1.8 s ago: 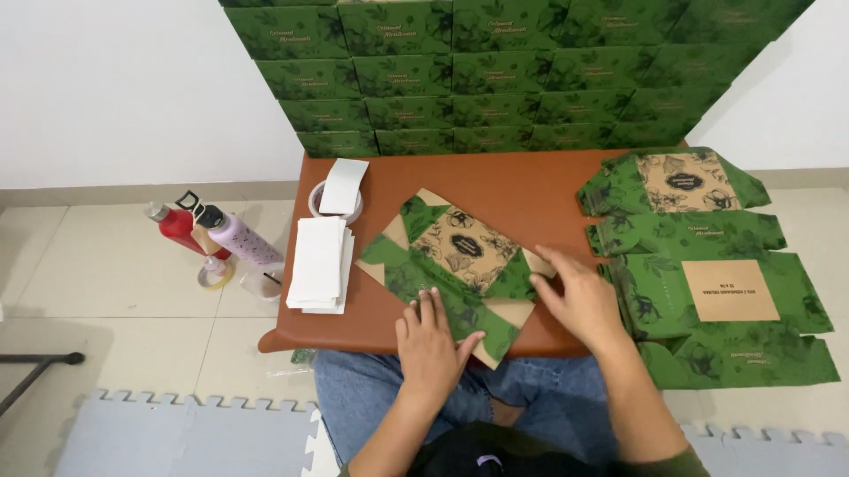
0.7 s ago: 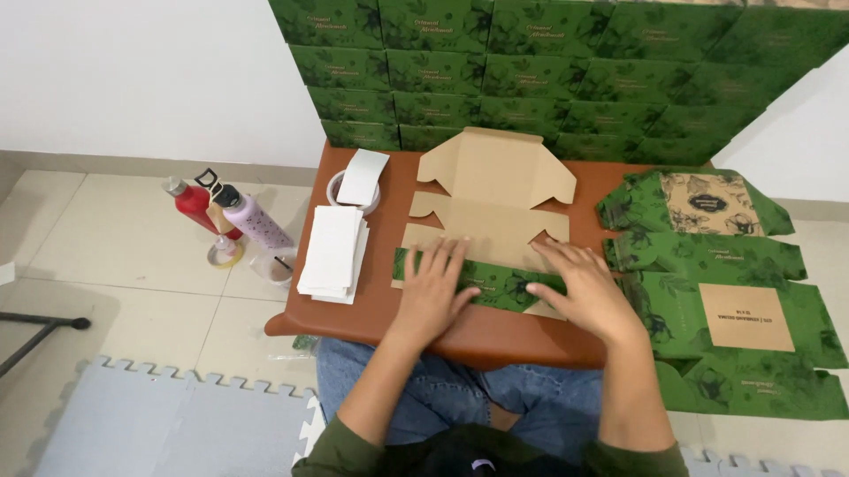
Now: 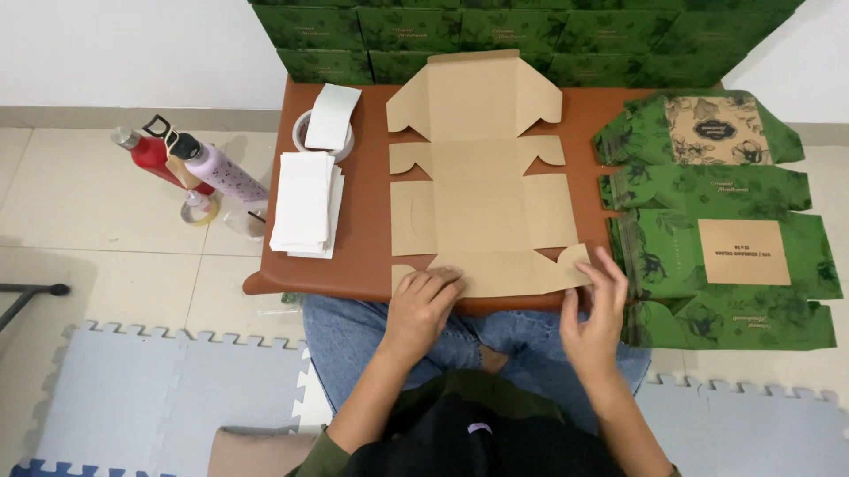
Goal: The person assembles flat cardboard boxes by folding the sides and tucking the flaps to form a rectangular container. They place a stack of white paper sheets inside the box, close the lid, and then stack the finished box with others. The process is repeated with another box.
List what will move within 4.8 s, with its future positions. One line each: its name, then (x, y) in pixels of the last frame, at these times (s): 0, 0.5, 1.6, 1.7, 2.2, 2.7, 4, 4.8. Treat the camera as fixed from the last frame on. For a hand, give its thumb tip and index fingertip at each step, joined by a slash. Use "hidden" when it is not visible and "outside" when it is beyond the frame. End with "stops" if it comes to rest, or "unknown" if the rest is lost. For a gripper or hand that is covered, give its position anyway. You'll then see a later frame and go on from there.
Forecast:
green floral cardboard box: (478, 183) (479, 185) (475, 182) (477, 182) (480, 181) (481, 184) (486, 233) (489, 231)
left hand: (461, 290)/(466, 285) (424, 282)/(429, 271) (462, 275)/(447, 269) (463, 276)/(448, 268) (456, 278)/(451, 244) (463, 210)/(458, 189) (456, 198)/(438, 175) (455, 173)/(468, 142)
right hand: (575, 288)/(579, 265) (525, 290)/(511, 275) (528, 256)/(510, 226) (530, 230)/(510, 201) (521, 217)/(508, 189) (521, 230)/(508, 200) (514, 198)/(526, 177) (512, 158)/(501, 132)

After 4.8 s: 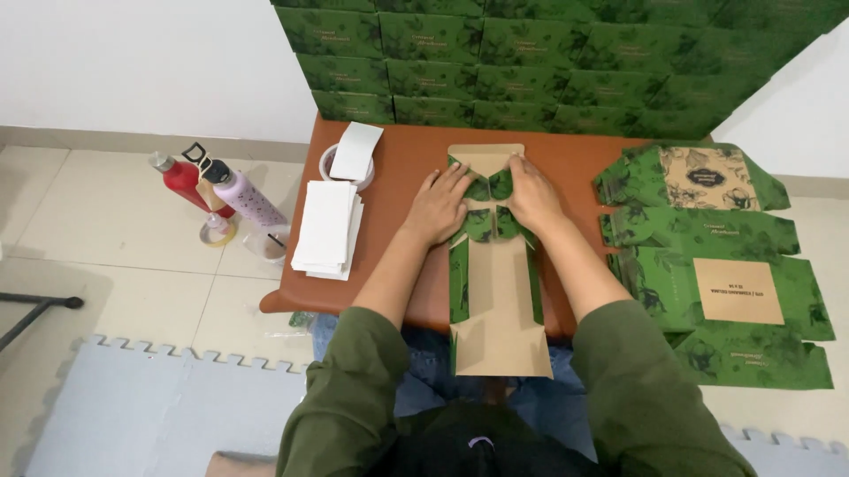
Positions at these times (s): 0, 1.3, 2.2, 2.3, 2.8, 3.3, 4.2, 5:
green floral cardboard box: (494, 258) (480, 240) (472, 231) (471, 231) (519, 214) (490, 244) (483, 236) (485, 238)
left hand: (464, 203)/(477, 175) (506, 285)/(508, 280) (533, 303)/(528, 292) (525, 297)/(526, 299) (463, 261)/(468, 257) (447, 343)/(452, 339) (454, 307)/(446, 308) (456, 302)/(449, 305)
right hand: (516, 192)/(507, 168) (589, 315)/(583, 309) (558, 297)/(548, 293) (579, 295)/(564, 282) (631, 300)/(631, 295) (501, 351)/(494, 321) (480, 292)/(477, 293) (529, 281)/(522, 283)

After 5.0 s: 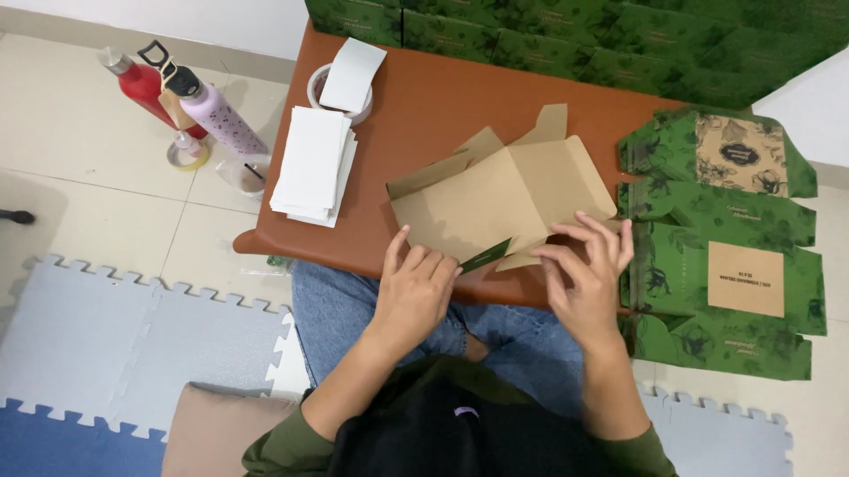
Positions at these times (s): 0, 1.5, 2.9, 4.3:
green floral cardboard box: (501, 199) (509, 181) (499, 175) (514, 154)
white paper sheet: (312, 162) (312, 162) (312, 162) (388, 228)
left hand: (461, 268)/(452, 270) (472, 294)/(495, 276) (476, 259)/(474, 243) (336, 227)/(308, 180)
right hand: (543, 252)/(536, 254) (515, 281)/(507, 265) (535, 277)/(544, 245) (439, 207)/(431, 196)

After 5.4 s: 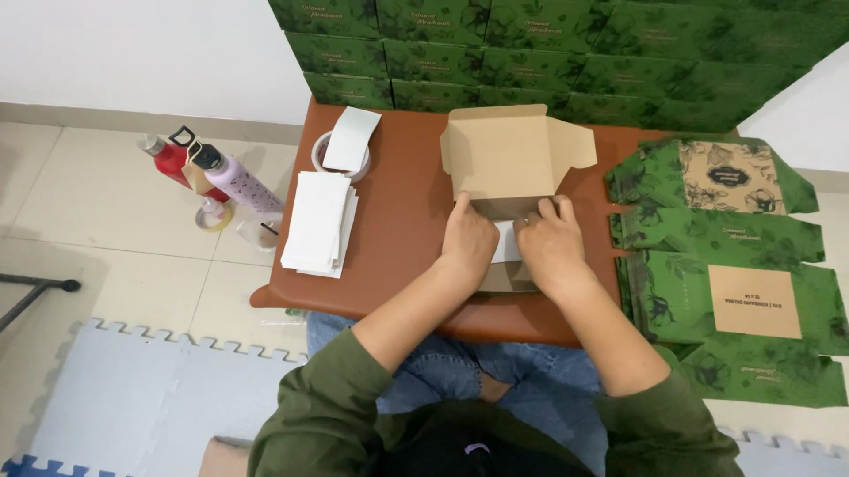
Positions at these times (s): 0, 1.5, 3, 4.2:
green floral cardboard box: (507, 199) (521, 248) (510, 244) outside
left hand: (468, 237)/(472, 244) (458, 270)/(462, 206) (467, 283)/(466, 275) outside
right hand: (528, 235)/(527, 234) (572, 277)/(565, 216) (567, 282)/(561, 280) outside

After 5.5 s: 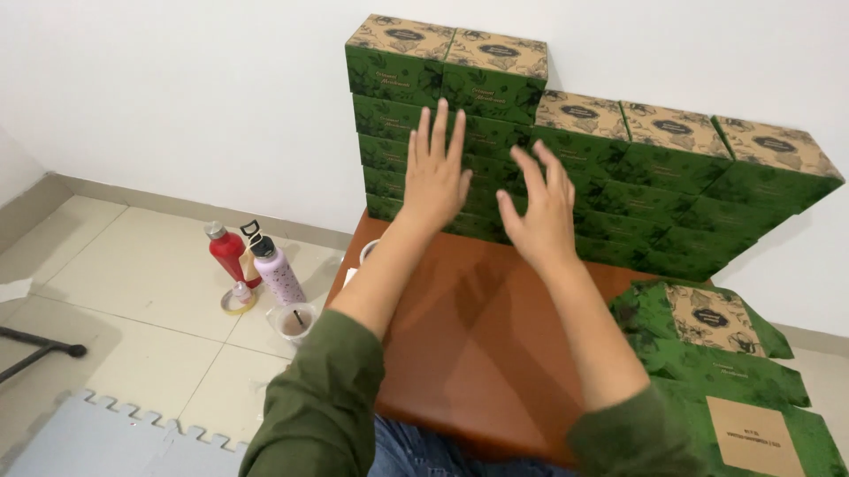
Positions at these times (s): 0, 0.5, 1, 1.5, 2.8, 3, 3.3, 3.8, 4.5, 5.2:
green floral cardboard box blank: (723, 391) (723, 391) (723, 391) (723, 391) (727, 367) (619, 376) (563, 300) (525, 348) (521, 333) (517, 334)
left hand: (469, 179)/(465, 123) (527, 397)/(517, 355) (524, 393)/(517, 354) (522, 397)/(515, 357) (541, 415)/(531, 354) (535, 398)/(516, 346) (537, 338)/(526, 281) (472, 459)/(493, 412) (473, 383)/(463, 386) (462, 374)/(474, 357)

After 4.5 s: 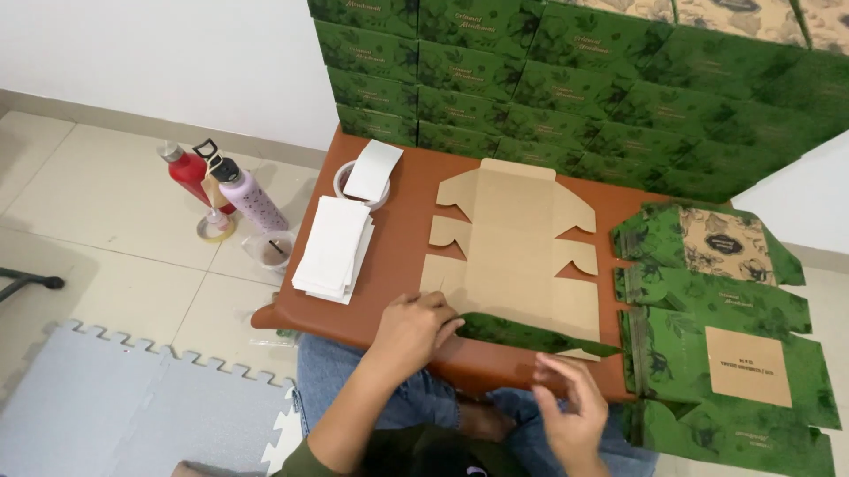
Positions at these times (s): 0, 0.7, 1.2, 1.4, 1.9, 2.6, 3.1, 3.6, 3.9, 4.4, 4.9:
green floral cardboard box blank: (513, 265) (510, 265) (503, 309) (508, 282) (508, 294) (492, 310) (480, 314) (482, 317) (487, 318) (509, 307) (465, 307)
left hand: (458, 322)/(448, 324) (448, 312)/(460, 295) (409, 357)/(434, 350) (431, 292)/(424, 274) (440, 287)/(429, 254) (481, 315)/(457, 266) (492, 326)/(482, 277) (492, 327)/(479, 280) (517, 354)/(518, 319) (445, 359)/(445, 330) (434, 368)/(428, 317)
right hand: (545, 376)/(538, 356) (530, 347)/(544, 303) (588, 401)/(572, 377) (591, 333)/(618, 313) (483, 309)/(490, 276) (503, 370)/(527, 335) (502, 350)/(535, 304) (518, 323)/(533, 290) (552, 355)/(567, 345) (609, 336)/(629, 314) (467, 334)/(484, 294)

